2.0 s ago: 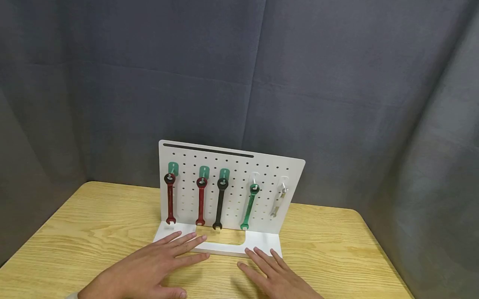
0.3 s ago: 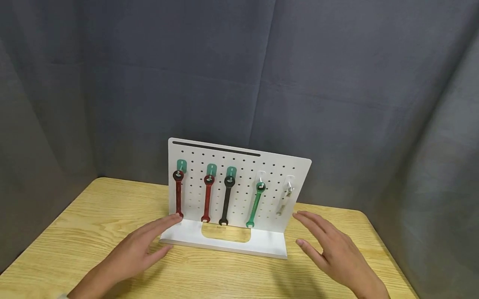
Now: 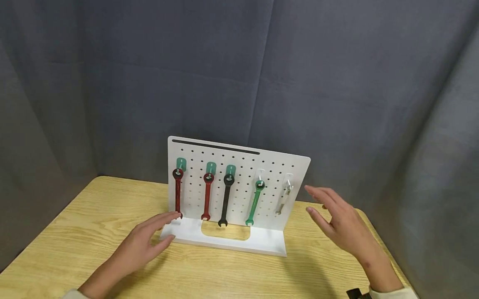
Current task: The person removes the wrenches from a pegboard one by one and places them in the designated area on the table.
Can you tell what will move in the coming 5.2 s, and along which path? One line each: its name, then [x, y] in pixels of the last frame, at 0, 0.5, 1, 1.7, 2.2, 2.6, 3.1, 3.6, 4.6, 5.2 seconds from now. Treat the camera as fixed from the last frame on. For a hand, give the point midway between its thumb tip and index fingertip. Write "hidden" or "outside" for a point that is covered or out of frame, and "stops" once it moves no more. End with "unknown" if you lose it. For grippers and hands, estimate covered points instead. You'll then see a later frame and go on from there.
red combination wrench: [177, 194] [177, 194] [177, 194] [177, 194] [179, 195] [180, 196] [179, 198] [177, 200] [174, 204] [172, 205]
left hand: [181, 221] [176, 207] [179, 201] [184, 198] [185, 201] [185, 203] [184, 204] [183, 207] [180, 210] [179, 211]
right hand: [303, 198] [304, 174] [303, 164] [300, 161] stops

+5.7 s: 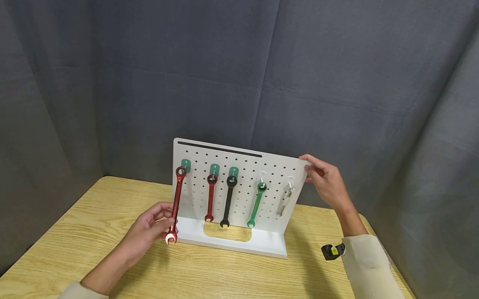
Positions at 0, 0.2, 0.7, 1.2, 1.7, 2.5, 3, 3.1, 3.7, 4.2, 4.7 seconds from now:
red combination wrench: [176, 203] [175, 203] [164, 206] [155, 218] [151, 228] [153, 235] [154, 236] stops
left hand: [182, 210] [181, 210] [170, 213] [161, 223] [158, 230] [159, 236] [159, 237] [159, 238] [161, 237] [167, 235] [185, 223]

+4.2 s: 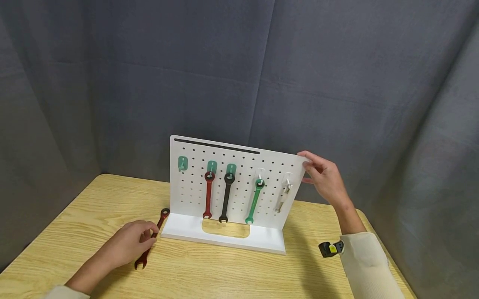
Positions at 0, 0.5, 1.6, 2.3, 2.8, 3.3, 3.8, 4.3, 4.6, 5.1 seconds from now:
red combination wrench: [208, 196] [208, 196] [208, 196] [207, 199] [207, 202] [205, 204] [206, 206] [207, 205] [207, 204] [202, 208]
left hand: [165, 232] [183, 220] [212, 200] [212, 207] [212, 207] [209, 207] [209, 207] [211, 207] [210, 206] [206, 209]

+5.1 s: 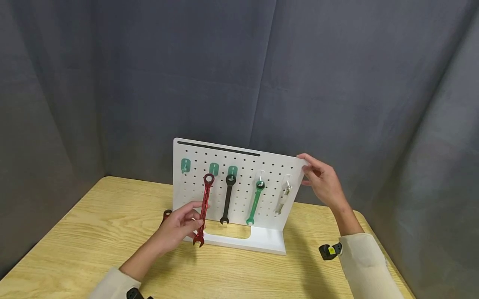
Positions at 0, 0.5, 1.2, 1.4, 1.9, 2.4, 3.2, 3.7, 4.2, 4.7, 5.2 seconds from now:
red combination wrench: [204, 208] [185, 215] [156, 228] [152, 230] [146, 231] stops
left hand: [208, 210] [190, 215] [165, 223] [162, 225] [155, 228] [153, 230] [155, 231] [157, 230] [162, 224] [184, 216] [213, 210]

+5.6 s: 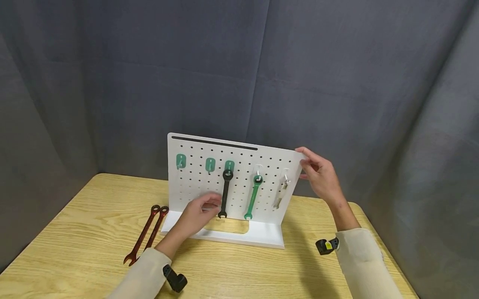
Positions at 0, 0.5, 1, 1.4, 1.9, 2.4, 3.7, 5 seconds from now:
black combination wrench: [225, 194] [226, 197] [224, 201] [223, 203] [223, 204] [224, 205] [223, 209] [181, 225]
left hand: [223, 201] [227, 204] [225, 209] [224, 211] [225, 212] [226, 212] [225, 214] [184, 228]

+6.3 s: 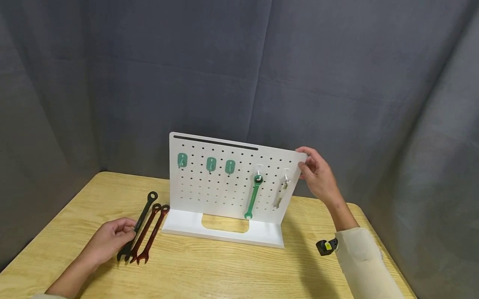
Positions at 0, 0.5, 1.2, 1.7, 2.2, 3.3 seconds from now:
left hand: [145, 224] [141, 225] [142, 226] [143, 227] [157, 224] [228, 212]

